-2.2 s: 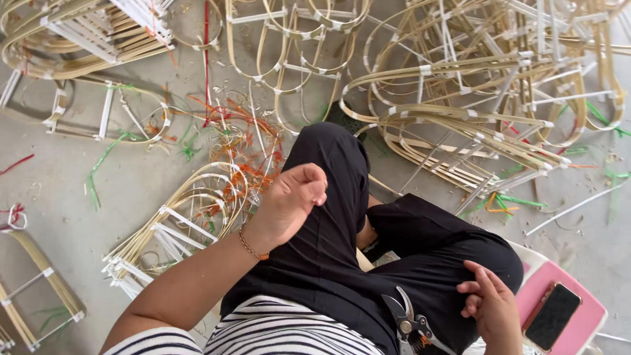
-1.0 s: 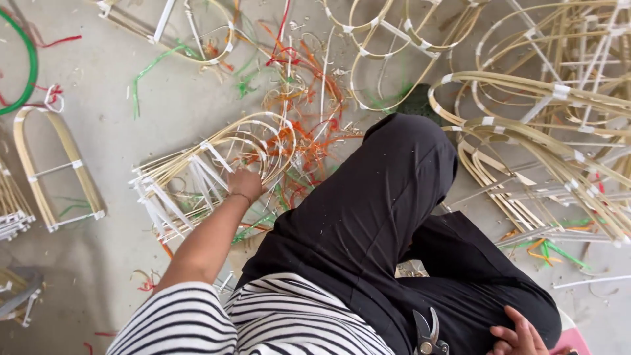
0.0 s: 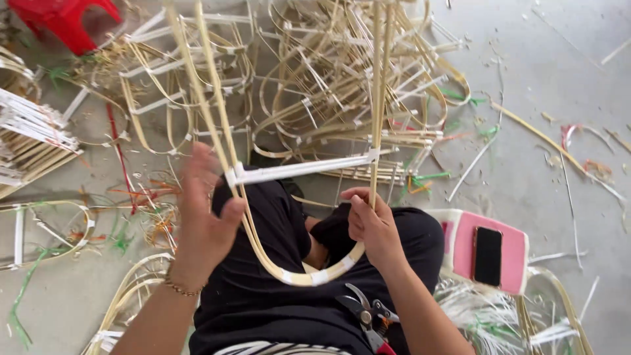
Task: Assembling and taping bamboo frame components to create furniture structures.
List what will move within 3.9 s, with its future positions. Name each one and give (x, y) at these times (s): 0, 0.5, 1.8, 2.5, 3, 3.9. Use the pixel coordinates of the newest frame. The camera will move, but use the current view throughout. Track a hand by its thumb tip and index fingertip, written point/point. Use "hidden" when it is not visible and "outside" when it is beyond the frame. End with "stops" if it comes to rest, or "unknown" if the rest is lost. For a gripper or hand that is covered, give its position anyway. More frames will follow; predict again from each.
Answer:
U-shaped bamboo frame with white crossbars: (301, 148) (321, 145) (400, 190) (372, 190) (365, 203) (355, 219)
left hand: (248, 199)/(204, 150) (259, 184)/(243, 156) (336, 274)/(326, 236) (312, 238)/(307, 221) (296, 197)/(306, 187) (283, 132)/(303, 128)
right hand: (357, 198)/(346, 197) (353, 215)/(344, 200) (397, 214)/(369, 205) (402, 216)/(381, 191) (445, 188)/(428, 167) (406, 229)/(406, 206)

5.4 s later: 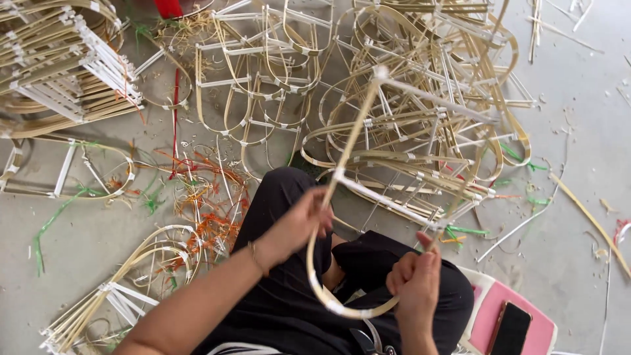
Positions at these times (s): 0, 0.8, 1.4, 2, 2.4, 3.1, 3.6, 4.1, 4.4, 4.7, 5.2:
U-shaped bamboo frame with white crossbars: (123, 286) (123, 286) (139, 247) (218, 165) (432, 176) (406, 182) (418, 198) (434, 258) (436, 273) (435, 272) (449, 284)
left hand: (323, 206)/(329, 197) (208, 278)/(192, 266) (192, 214)/(183, 212) (318, 214)/(317, 209) (361, 231)/(342, 171) (331, 193)/(332, 172) (338, 202)/(343, 184) (336, 264)/(340, 232) (335, 289)/(337, 245) (330, 270)/(337, 226) (375, 152)/(379, 136)
right hand: (432, 253)/(417, 234) (448, 247)/(425, 241) (441, 270)/(418, 261) (344, 246)/(364, 201) (442, 244)/(431, 246) (397, 271)/(391, 269) (409, 270)/(398, 252) (477, 264)/(463, 232) (487, 266)/(465, 231) (478, 271)/(467, 233) (435, 299)/(457, 251)

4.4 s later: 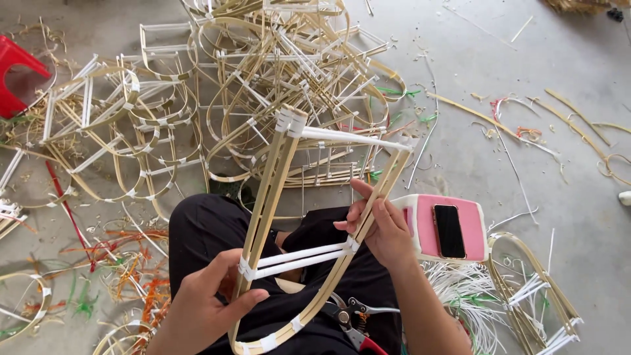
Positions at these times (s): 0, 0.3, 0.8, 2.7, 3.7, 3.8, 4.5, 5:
U-shaped bamboo frame with white crossbars: (311, 232) (307, 231) (289, 229) (330, 236) hidden hidden hidden hidden
U-shaped bamboo frame with white crossbars: hidden hidden hidden hidden outside outside (99, 348) (157, 151)
left hand: (261, 293)/(250, 253) (253, 279)/(246, 236) (221, 157)/(225, 141) (301, 306)/(292, 240) (167, 275)/(162, 279) (190, 324)/(179, 327) (96, 336)/(98, 324) (230, 176)/(233, 153)
right hand: (381, 201)/(356, 181) (375, 209)/(359, 182) (341, 252)/(348, 202) (326, 219)/(316, 201) (366, 200)/(357, 193) (371, 198)/(363, 193) (372, 203)/(365, 198) (277, 194)/(278, 184)

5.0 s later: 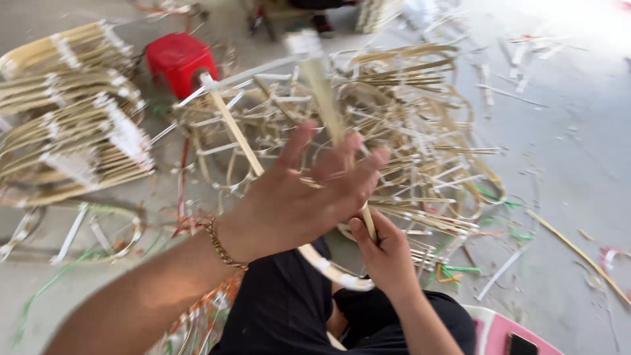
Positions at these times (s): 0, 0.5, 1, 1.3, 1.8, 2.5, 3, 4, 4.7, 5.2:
U-shaped bamboo frame with white crossbars: (296, 163) (364, 213) (357, 214) (361, 217) (397, 198) (386, 201) (346, 236) (407, 245) (386, 241) (330, 273)
gray and red sanding cloth: hidden hidden hidden hidden hidden hidden hidden (426, 311) (354, 247) (349, 262)
left hand: (341, 202)/(355, 186) (302, 221)/(303, 201) (301, 220)/(309, 209) (302, 223)/(308, 209) (321, 210)/(330, 185) (319, 209)/(330, 192) (324, 274)/(329, 273) (341, 296)/(351, 278) (313, 304)/(325, 290) (260, 349)/(273, 328)
right hand: (352, 230)/(352, 221) (383, 265)/(372, 267) (396, 278)/(380, 275) (403, 267)/(387, 265) (456, 247)/(429, 235) (427, 261)/(417, 239) outside/(481, 345) (420, 305)/(415, 283) (346, 256)/(352, 244) (353, 249)/(345, 250)

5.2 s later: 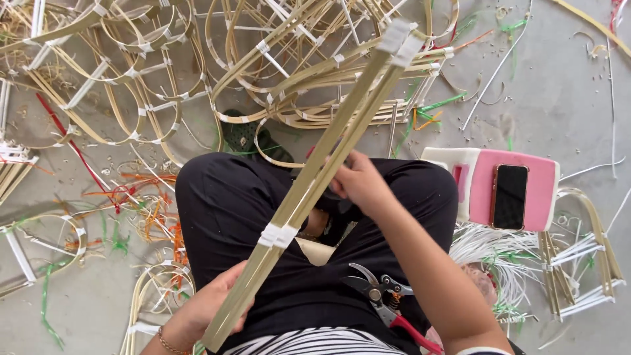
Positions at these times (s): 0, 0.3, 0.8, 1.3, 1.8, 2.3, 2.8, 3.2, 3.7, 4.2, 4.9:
U-shaped bamboo frame with white crossbars: (311, 192) (284, 239) (302, 247) (288, 231) (277, 220) (300, 225) (300, 230) (322, 177) (304, 130) (345, 125) (356, 159)
gray and red sanding cloth: (327, 177) (297, 188) (312, 163) (317, 146) (316, 172) (308, 183) (308, 183) (318, 162) (292, 193) (311, 159) hidden
left hand: (255, 299)/(267, 267) (271, 227)/(288, 229) (278, 222)/(288, 235) (271, 217)/(282, 230) (202, 225)/(224, 202) (292, 220)/(307, 224) (290, 222)/(300, 230) (285, 223)/(299, 217) (279, 225)/(287, 211) (280, 217)/(291, 198) (299, 250)/(319, 243)
right hand: (327, 160)/(319, 163) (303, 191)/(294, 189) (307, 157)/(338, 122) (315, 143)/(335, 130) (317, 177)/(314, 187) (316, 193)/(323, 173) (315, 167)/(331, 151) (323, 158)/(318, 155) (286, 190)/(301, 149) (309, 153)/(319, 147) (479, 219)/(483, 170)

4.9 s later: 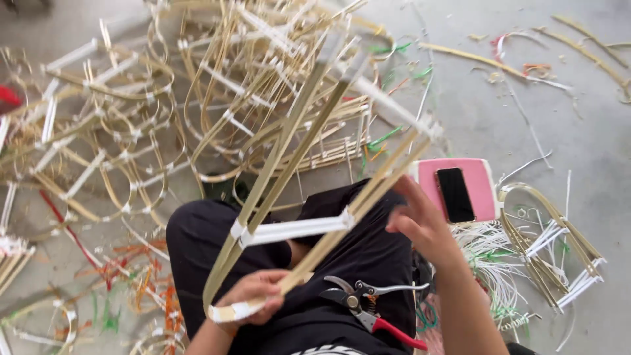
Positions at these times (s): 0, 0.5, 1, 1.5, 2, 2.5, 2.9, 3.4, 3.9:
U-shaped bamboo frame with white crossbars: (311, 197) (288, 227) (289, 234) (281, 251) (308, 253) (267, 301) (275, 325) (289, 336) (293, 339)
red-handled pruning shears: (367, 308) (367, 308) hidden hidden hidden (388, 300) (379, 281) (370, 282) (369, 280)
left hand: (277, 288)/(296, 280) (214, 207)/(192, 146) (197, 189)/(195, 174) (190, 271)/(223, 178) (330, 219)/(343, 216) (272, 206)/(280, 198) (300, 238)/(303, 253) (323, 257)/(320, 277) (325, 259)/(324, 278)
right hand: (398, 210)/(396, 176) (352, 194)/(343, 199) (343, 245)/(346, 230) (324, 228)/(320, 227) (339, 264)/(328, 250) (409, 320)/(403, 281) (385, 324)/(371, 287) (384, 322)/(361, 261) (376, 310)/(363, 268)

